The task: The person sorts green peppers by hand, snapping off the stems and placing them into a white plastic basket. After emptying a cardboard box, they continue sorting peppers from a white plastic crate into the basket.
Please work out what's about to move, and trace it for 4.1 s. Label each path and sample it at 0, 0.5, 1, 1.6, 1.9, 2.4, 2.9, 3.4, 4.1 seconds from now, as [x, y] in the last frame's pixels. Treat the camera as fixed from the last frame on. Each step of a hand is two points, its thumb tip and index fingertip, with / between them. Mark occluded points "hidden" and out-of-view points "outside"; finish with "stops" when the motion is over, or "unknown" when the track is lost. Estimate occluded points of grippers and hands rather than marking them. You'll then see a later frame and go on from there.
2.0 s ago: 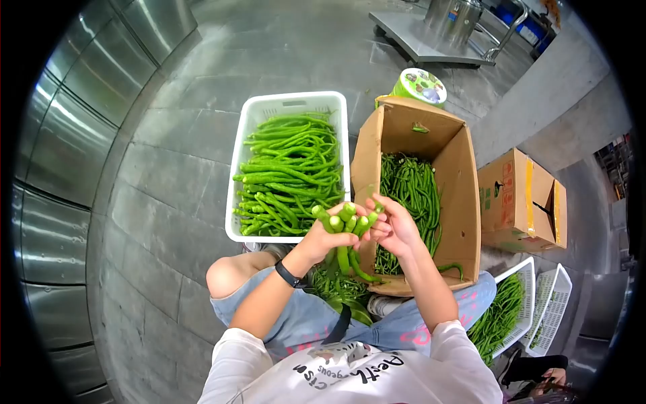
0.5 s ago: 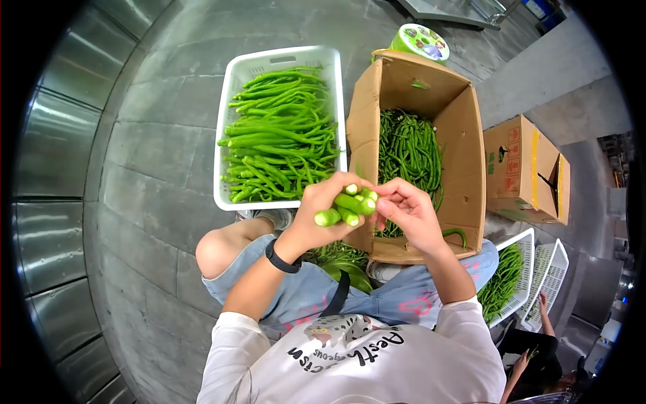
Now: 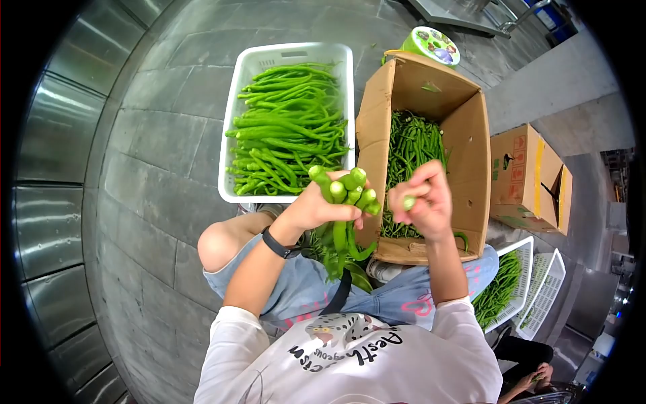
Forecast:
bunch of long green peppers: [343, 214] [286, 85] [292, 86] hidden hidden hidden hidden hidden hidden
bunch of long green peppers: hidden hidden hidden [431, 150] [430, 148] [448, 142] [408, 176] [395, 194] [400, 193]
left hand: [359, 215]/[369, 193] [244, 59]/[253, 55] [251, 81]/[258, 80] [253, 82]/[247, 87] [308, 103]/[308, 97] [385, 145]/[384, 136] [421, 160]/[420, 156] [412, 204]/[422, 199] [416, 202]/[423, 185]
right hand: [414, 205]/[413, 182] [447, 188]/[451, 183] [415, 204]/[417, 199] [429, 156]/[445, 149] [427, 154]/[442, 151] [442, 164]/[457, 149] [429, 178]/[428, 171] [435, 163]/[428, 183] [445, 159]/[437, 176]

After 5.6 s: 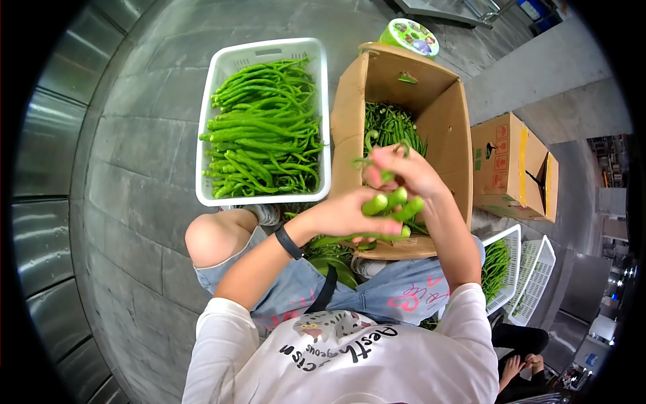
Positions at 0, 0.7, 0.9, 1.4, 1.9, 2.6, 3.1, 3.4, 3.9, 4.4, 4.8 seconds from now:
bunch of long green peppers: [382, 214] [280, 138] [285, 137] [257, 101] [266, 106] [279, 103] [279, 103] [279, 103] hidden hidden hidden
bunch of long green peppers: hidden hidden hidden hidden hidden [370, 216] [366, 221] [387, 198] [414, 137] [365, 178] [367, 185]
left hand: [396, 232]/[398, 217] [235, 94]/[235, 102] [246, 95]/[249, 103] [211, 75]/[221, 74] [235, 91]/[221, 104] [276, 113]/[273, 100] [303, 132]/[306, 124] [305, 134]/[308, 128] [382, 156]/[369, 131] [388, 173]/[389, 167] [387, 196]/[389, 191]
right hand: [376, 147]/[387, 179] [404, 168]/[411, 159] [354, 176]/[359, 164] [409, 156]/[396, 157] [425, 176]/[424, 177] [383, 216]/[385, 213] [361, 216]/[365, 207] [389, 201]/[392, 187] [400, 150]/[410, 141] [386, 140]/[388, 147] [401, 147]/[389, 149]

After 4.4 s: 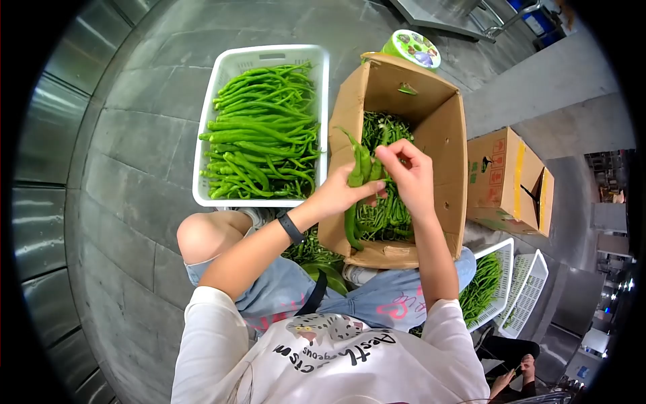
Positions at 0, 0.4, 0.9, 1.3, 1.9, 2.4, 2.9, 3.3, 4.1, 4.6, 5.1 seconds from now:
bunch of long green peppers: [359, 187] [361, 194] [377, 212] [368, 192] [370, 199] [278, 134] [244, 115] stops
left hand: [382, 183]/[383, 177] [380, 206]/[382, 201] [390, 233]/[398, 222] [386, 199]/[383, 187] [387, 214]/[383, 192] [233, 90]/[241, 90] [222, 95]/[208, 106] [206, 97]/[207, 96] [265, 114]/[267, 107] [272, 114]/[273, 107] [275, 123]/[276, 114]
right hand: [381, 151]/[384, 158] [396, 158]/[385, 160] [407, 155]/[408, 177] [384, 181]/[390, 164] [411, 164]/[400, 174] [408, 195]/[414, 192] [415, 207]/[417, 207] [399, 175]/[402, 175] [345, 134]/[368, 132] [346, 137]/[366, 123] [358, 144]/[362, 138]

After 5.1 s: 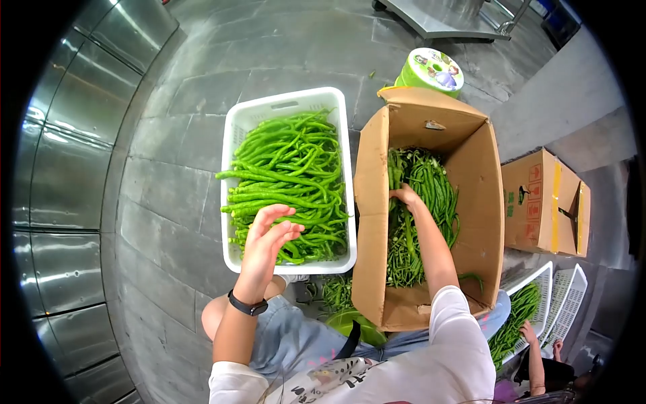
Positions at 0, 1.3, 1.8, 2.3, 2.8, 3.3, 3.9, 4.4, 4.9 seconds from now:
bunch of long green peppers: [396, 180] [373, 267] [390, 294] [390, 301] [353, 287] [301, 248] [372, 311] [369, 293] [299, 288]
single long green pepper: hidden hidden hidden hidden hidden [430, 306] [379, 306] hidden hidden
left hand: [286, 223]/[287, 209] [390, 271]/[381, 235] [406, 292]/[414, 279] [413, 300]/[417, 293] [356, 258]/[376, 255] [286, 213]/[306, 198] [399, 305]/[407, 284] [391, 296]/[393, 282] [296, 260]/[319, 233]
right hand: [387, 196]/[392, 186] [379, 268]/[375, 244] [419, 260]/[409, 271] [406, 288]/[405, 291] [439, 275]/[438, 274] [429, 290]/[428, 279] [404, 271]/[396, 275] [418, 256]/[415, 262] [420, 235]/[427, 231]

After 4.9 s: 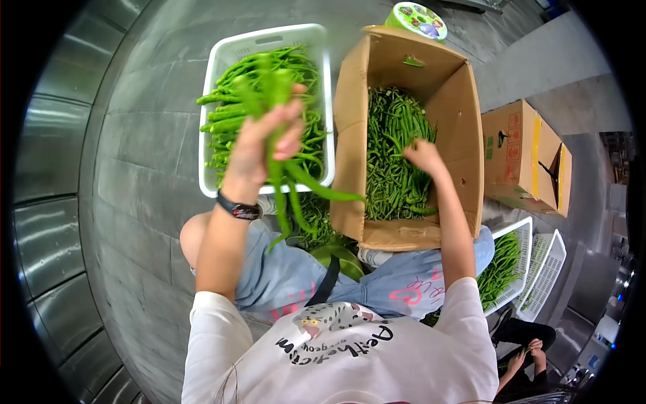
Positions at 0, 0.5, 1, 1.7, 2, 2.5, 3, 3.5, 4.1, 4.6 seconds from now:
bunch of long green peppers: [278, 146] [253, 128] [308, 148] [346, 166] [346, 171] [309, 172] [328, 175] [318, 155] [340, 178] [341, 176]
few long green peppers: hidden [370, 141] [405, 139] [396, 177] [403, 164] [402, 164] [406, 169] [326, 165] hidden hidden
left hand: [278, 105]/[303, 89] [264, 101]/[270, 86] [326, 118]/[326, 120] [361, 155]/[360, 140] [364, 177]/[367, 160] [320, 161]/[330, 140] [347, 158]/[347, 154] [312, 113]/[327, 106] [356, 181]/[363, 170] [363, 175]/[364, 165]
right hand: [399, 153]/[407, 153] [355, 147]/[371, 133] [399, 133]/[410, 116] [399, 158]/[398, 147] [391, 140]/[381, 146] [411, 132]/[404, 130] [425, 146]/[417, 136] [348, 244]/[337, 237] [380, 142]/[369, 161] [398, 162]/[400, 164]

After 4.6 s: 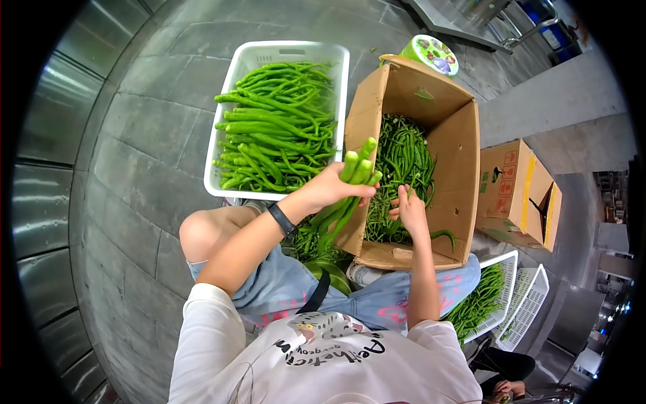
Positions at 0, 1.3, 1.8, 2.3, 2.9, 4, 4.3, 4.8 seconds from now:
bunch of long green peppers: [348, 192] [348, 190] [269, 76] [287, 98] [287, 98] hidden hidden hidden
bunch of long green peppers: hidden hidden hidden hidden [412, 154] [427, 174] [448, 204] [443, 219]
left hand: [375, 192]/[376, 183] [372, 196]/[376, 175] [230, 55]/[234, 54] [243, 67]/[238, 72] [293, 112]/[289, 101] [438, 187]/[433, 163] [454, 215]/[456, 198] [448, 230]/[450, 203]
right hand: [401, 186]/[402, 188] [416, 173]/[383, 175] [446, 203]/[435, 216] [398, 220]/[406, 220] [400, 159]/[414, 154] [468, 178]/[459, 170] [480, 174]/[475, 190] [485, 187]/[472, 189]

